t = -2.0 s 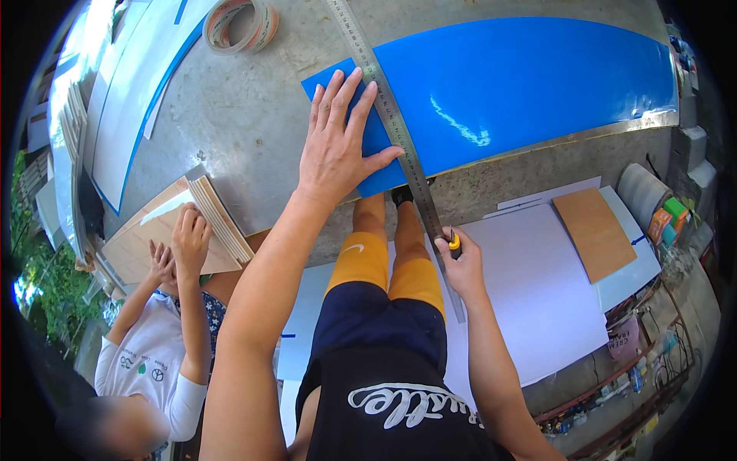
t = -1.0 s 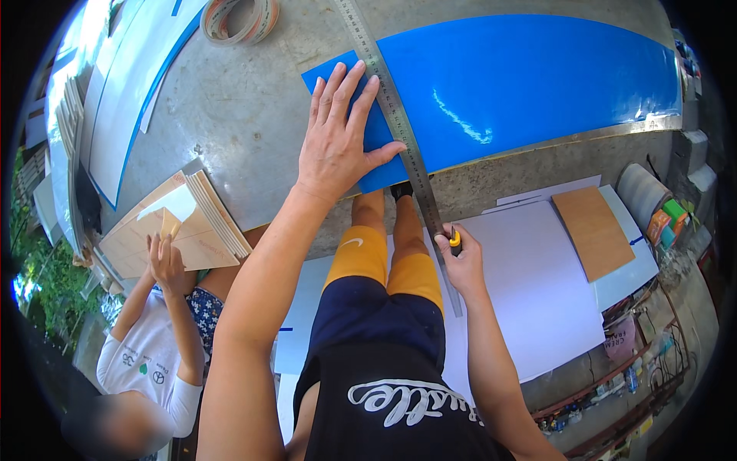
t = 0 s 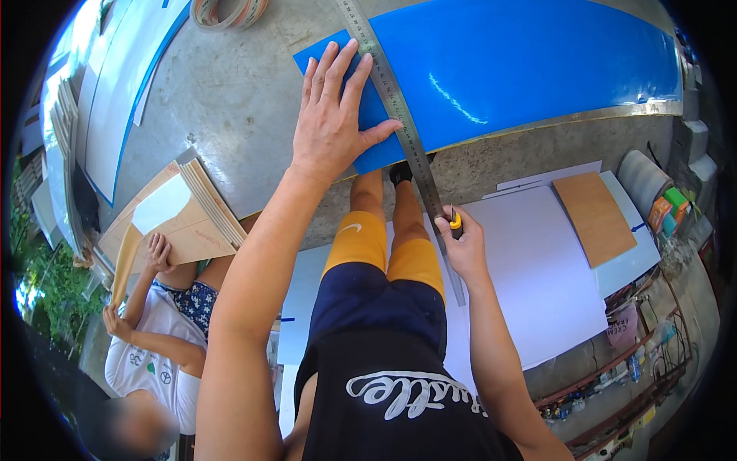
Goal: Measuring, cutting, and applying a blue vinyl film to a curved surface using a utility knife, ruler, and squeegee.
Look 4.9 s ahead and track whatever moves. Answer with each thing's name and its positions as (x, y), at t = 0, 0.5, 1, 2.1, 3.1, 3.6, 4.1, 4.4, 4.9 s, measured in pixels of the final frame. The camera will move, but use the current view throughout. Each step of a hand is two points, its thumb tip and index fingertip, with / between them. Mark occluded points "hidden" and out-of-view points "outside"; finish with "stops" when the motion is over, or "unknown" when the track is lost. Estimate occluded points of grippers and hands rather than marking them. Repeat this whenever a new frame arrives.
long steel ruler: (408, 135) (409, 135) (407, 118) (409, 116) (416, 134) (416, 136) (416, 139) (416, 141) (424, 133)
yellow and black utility knife: (461, 216) (473, 201) (407, 87) (397, 84) (434, 176) (436, 181) (439, 184) (469, 238) (504, 285)

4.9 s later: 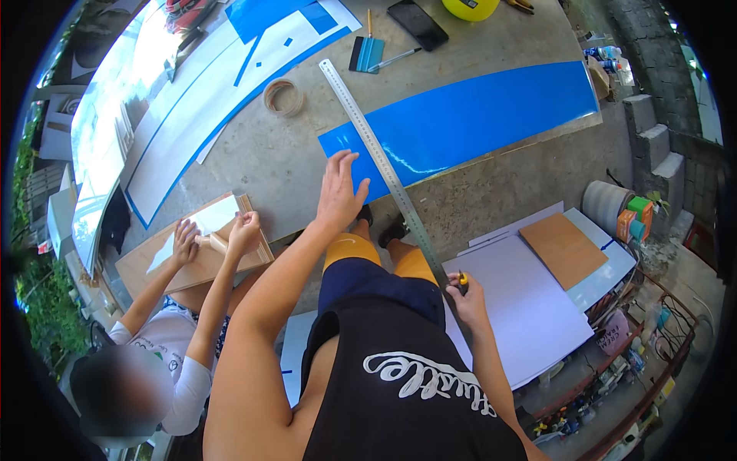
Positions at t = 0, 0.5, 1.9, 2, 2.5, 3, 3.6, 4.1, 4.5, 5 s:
long steel ruler: (396, 191) (448, 174) (460, 68) (464, 70) (464, 55) stops
yellow and black utility knife: (463, 282) (546, 277) (505, 46) (507, 42) (522, 31) stops
roll of clear tape: (283, 98) (283, 98) (283, 98) (283, 98) (283, 98) (283, 98) (289, 93) (541, 173) (577, 217) (590, 229)
left hand: (368, 184)/(359, 156) (458, 205)/(453, 193) (422, 105)/(417, 110) (439, 129)/(433, 133) (471, 212)/(465, 213) (357, 171)/(344, 163) (315, 100)/(308, 100) (532, 181)/(526, 169) (567, 225)/(564, 218) (574, 235)/(572, 227)
right hand: (450, 288)/(452, 277) (530, 278)/(531, 270) (503, 57)/(496, 47) (505, 54)/(497, 43) (515, 68)/(507, 52) (542, 101)/(534, 90) (546, 154)/(541, 142) (531, 162)/(527, 140) (547, 211)/(541, 203) (564, 211)/(560, 201)

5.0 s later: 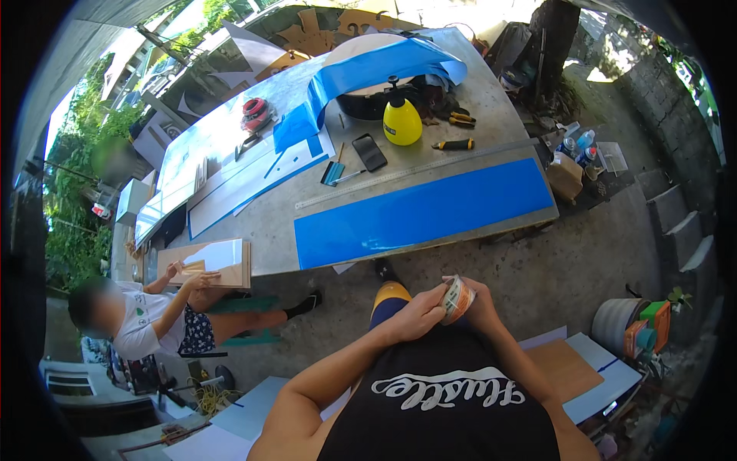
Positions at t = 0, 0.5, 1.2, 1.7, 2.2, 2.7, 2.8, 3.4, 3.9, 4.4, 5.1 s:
roll of clear tape: (456, 300) (445, 292) (430, 297) (419, 308) (418, 307) (411, 284) (404, 277) (388, 241) (435, 222) (466, 224) (432, 214)
left hand: (443, 307)/(447, 302) (438, 307)/(440, 302) (437, 320)/(438, 306) (427, 317)/(422, 309) (433, 320)/(425, 314) (423, 307)/(421, 294) (414, 300)/(414, 286) (391, 272)/(394, 257) (432, 253)/(436, 238) (466, 247)/(465, 236) (438, 221)/(426, 223)
right hand: (450, 291)/(446, 281) (452, 289)/(454, 265) (442, 296)/(437, 281) (436, 321)/(438, 302) (441, 319)/(445, 302) (434, 302)/(437, 284) (428, 296)/(432, 282) (417, 262)/(417, 260) (455, 242)/(456, 243) (479, 237)/(480, 239) (518, 196)/(519, 197)

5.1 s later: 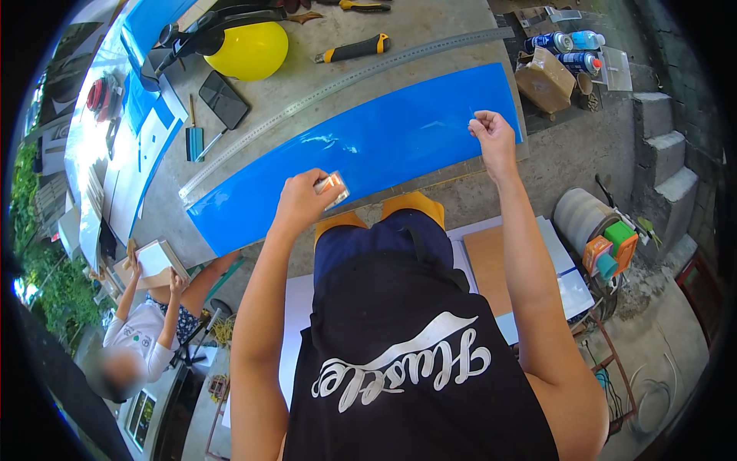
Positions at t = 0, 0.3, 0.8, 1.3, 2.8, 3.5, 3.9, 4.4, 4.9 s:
roll of clear tape: (330, 189) (336, 174) (337, 170) (338, 171) (339, 171) (341, 168) (353, 166) (355, 165) hidden
left hand: (342, 188)/(329, 184) (346, 168)/(332, 167) (347, 163)/(332, 161) (348, 162)/(335, 163) (350, 163)/(335, 162) (351, 162)/(336, 157) (360, 162)/(346, 157) (367, 160)/(354, 154) (379, 150)/(362, 131)
right hand: (472, 118)/(473, 116) (470, 115)/(472, 115) (467, 115)/(472, 116) (467, 113)/(473, 115) (467, 112)/(483, 113) (466, 117)/(485, 112) (472, 120)/(491, 111) (467, 107)/(481, 98) (214, 134)/(207, 136)

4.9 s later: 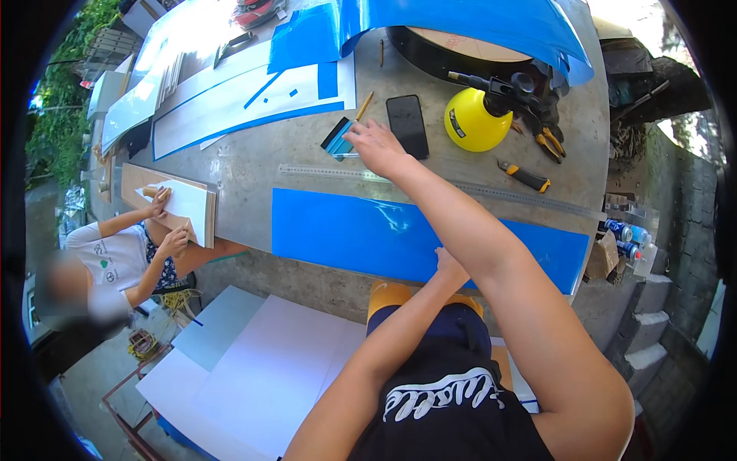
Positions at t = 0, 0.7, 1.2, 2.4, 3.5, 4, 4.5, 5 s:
teal squeegee with black edge: (339, 138) (330, 136) (583, 271) (552, 259) (512, 254) (548, 261) (500, 249) (502, 249)
left hand: (487, 256)/(480, 233) (466, 261)/(463, 242) (462, 256)/(447, 245) (458, 249)/(440, 240) (467, 253)/(448, 240) (467, 251)/(447, 244) (472, 255)/(455, 242) (464, 257)/(442, 252)
right hand: (360, 147)/(350, 141) (354, 144)/(351, 133) (577, 267)/(580, 264) (551, 256)/(555, 258) (509, 251)/(511, 251) (547, 255)/(547, 257) (497, 246)/(500, 248) (499, 245)/(501, 250)

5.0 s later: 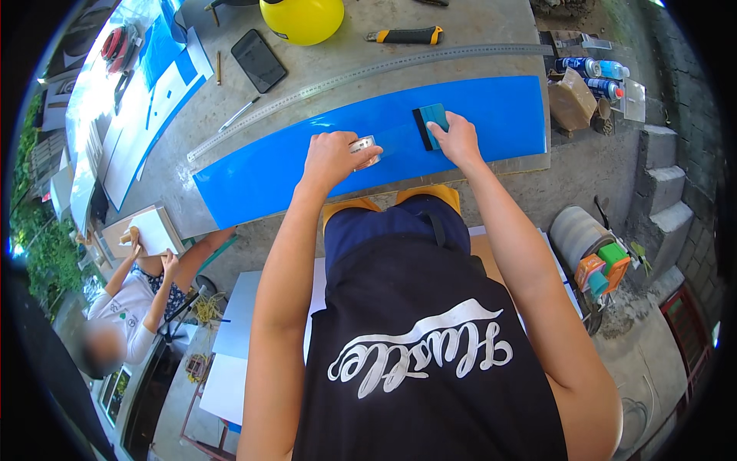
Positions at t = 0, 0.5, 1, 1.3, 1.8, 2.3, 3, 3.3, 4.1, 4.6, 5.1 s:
roll of clear tape: (365, 151) (367, 149) (328, 164) (336, 162) (317, 168) (303, 173) (281, 183) (274, 185) (250, 195) (257, 194) (247, 198)
teal squeegee with black edge: (432, 126) (408, 133) (413, 133) (403, 137) (382, 142) (365, 147) (346, 156) (331, 161) (307, 170) (286, 178) (331, 165)
left hand: (379, 150)/(357, 155) (381, 153)/(363, 148) (338, 164)/(319, 162) (349, 166)/(334, 159) (332, 176)/(316, 171) (314, 177)/(294, 179) (290, 186)/(281, 182) (282, 190)/(276, 188) (259, 200)/(253, 199) (262, 195)/(257, 185) (255, 198)/(251, 187)
right hand: (429, 123)/(437, 127) (406, 130)/(417, 134) (410, 131)/(422, 131) (399, 135)/(414, 137) (376, 140)/(393, 140) (359, 148)/(377, 142) (340, 154)/(358, 154) (325, 160)/(343, 159) (301, 170)/(319, 169) (283, 179)/(299, 171) (332, 168)/(344, 151)

